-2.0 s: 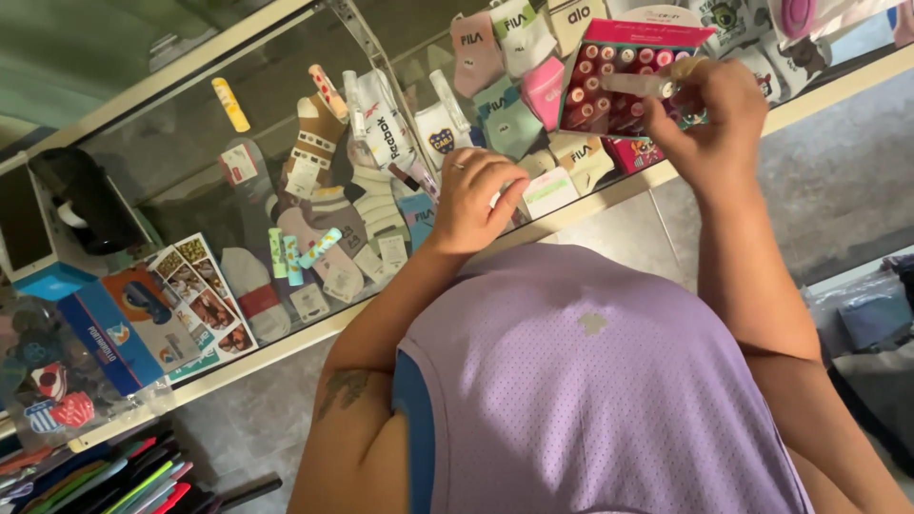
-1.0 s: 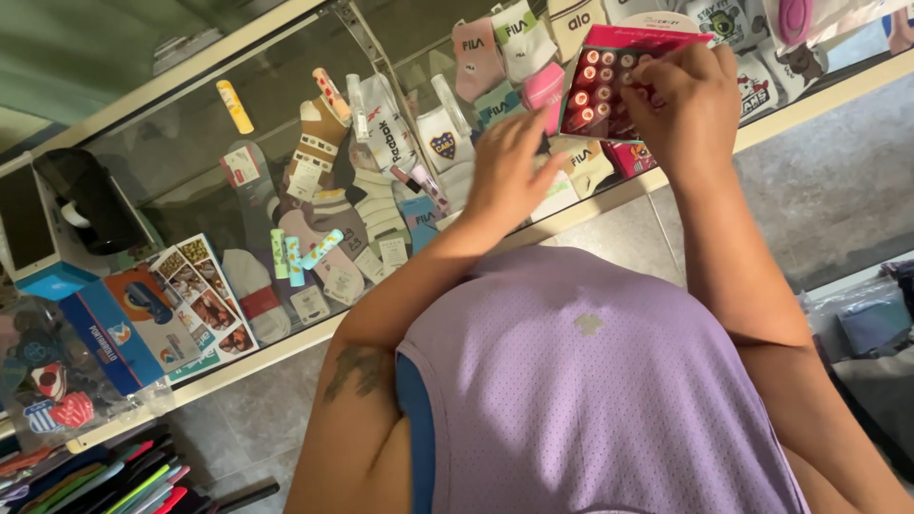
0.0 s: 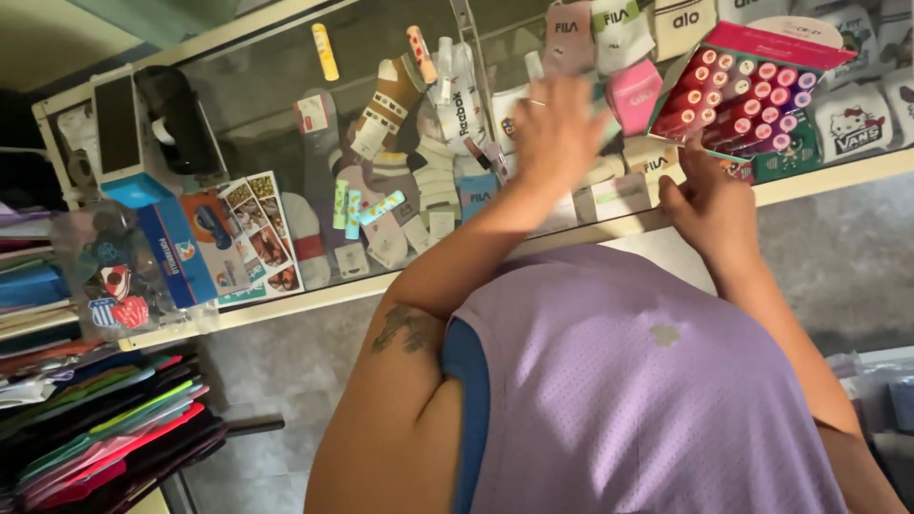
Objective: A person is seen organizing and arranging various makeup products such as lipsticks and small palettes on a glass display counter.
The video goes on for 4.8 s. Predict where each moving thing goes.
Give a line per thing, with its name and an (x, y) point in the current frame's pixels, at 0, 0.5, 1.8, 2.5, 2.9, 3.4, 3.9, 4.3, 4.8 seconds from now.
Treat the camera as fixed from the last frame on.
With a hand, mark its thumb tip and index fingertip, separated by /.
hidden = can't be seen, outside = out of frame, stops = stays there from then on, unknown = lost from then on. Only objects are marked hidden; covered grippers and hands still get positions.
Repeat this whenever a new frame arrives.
clear lip gloss tube: (536, 71) (573, 87) (747, 136) (723, 112) hidden hidden hidden hidden hidden
clear lip gloss tube: (444, 70) (444, 70) (444, 70) (444, 70) (444, 70) (444, 97) (623, 187) (631, 193) (663, 178)
left hand: (609, 110)/(588, 81) (574, 118)/(550, 125) (624, 205)/(619, 182) (609, 209)/(600, 197) (463, 93)/(434, 87) (453, 98)/(439, 101) (604, 184)/(609, 162) (612, 188)/(623, 166) (622, 210)/(611, 187)
right hand: (670, 184)/(683, 143) (646, 200)/(646, 189) (756, 147)/(773, 159) (723, 113)/(744, 89) (752, 104)/(758, 96) (717, 143)/(725, 151) (609, 195)/(630, 170) (621, 204)/(640, 182) (686, 180)/(687, 165)

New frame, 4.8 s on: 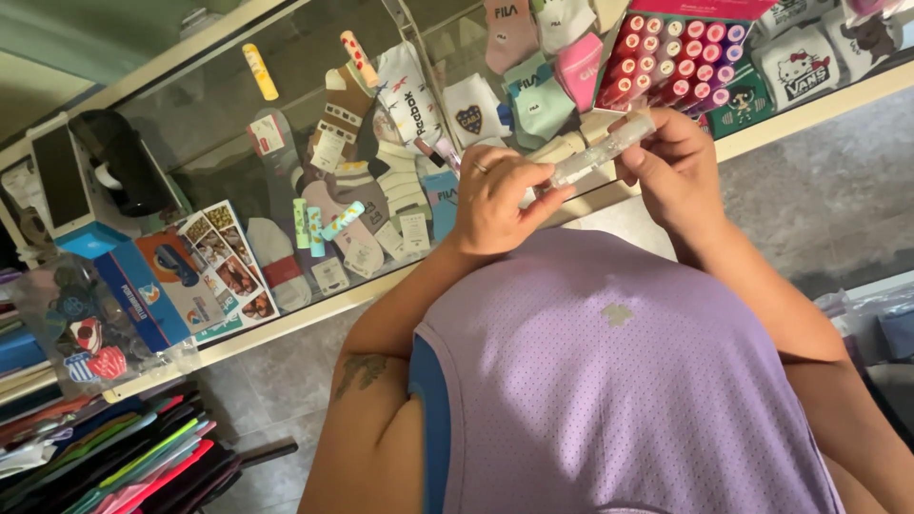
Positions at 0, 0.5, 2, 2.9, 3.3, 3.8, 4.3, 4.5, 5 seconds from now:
clear lip gloss tube: (600, 151) (690, 107) hidden hidden hidden hidden hidden hidden hidden
left hand: (567, 189)/(551, 168) (572, 192)/(559, 156) (595, 135)/(581, 10) (604, 115)/outside (605, 112)/outside (604, 113)/outside (604, 113)/outside (603, 114)/outside (598, 122)/(602, 1)
right hand: (626, 150)/(627, 134) (708, 116)/(715, 105) (666, 128)/(769, 3) (682, 118)/outside (682, 117)/outside (682, 119)/outside (679, 120)/outside (680, 121)/(744, 0) (676, 136)/(757, 6)

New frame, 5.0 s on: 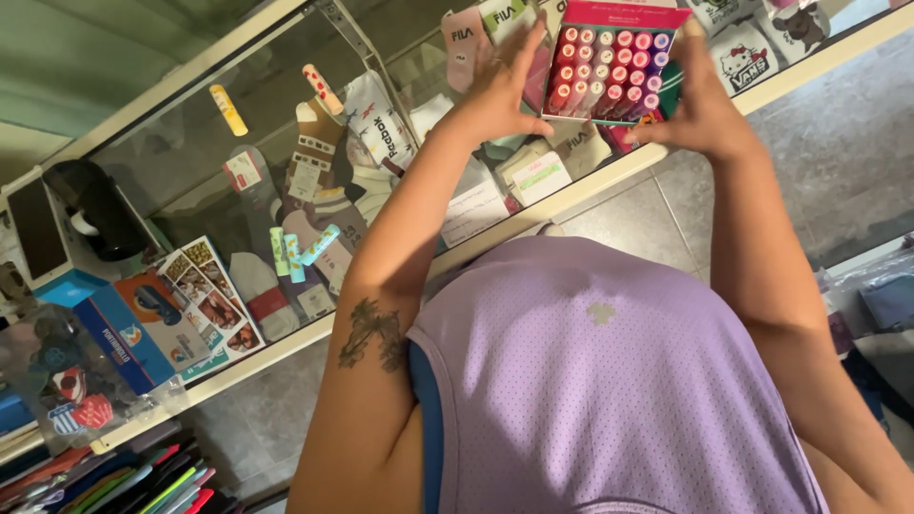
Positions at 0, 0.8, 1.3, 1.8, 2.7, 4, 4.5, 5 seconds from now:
left hand: (555, 131)/(541, 21) (561, 91)/(562, 104) (579, 108)/(576, 91) (580, 98)/(576, 87) (549, 75)/(536, 81) (544, 107)/(539, 87) (553, 107)/(540, 95) (555, 122)/(541, 83)
right hand: (623, 135)/(674, 12) (618, 88)/(631, 71) (621, 89)/(632, 71) (619, 91)/(634, 75) (584, 92)/(609, 80) (589, 97)/(605, 78) (586, 96)/(599, 76) (616, 129)/(665, 37)

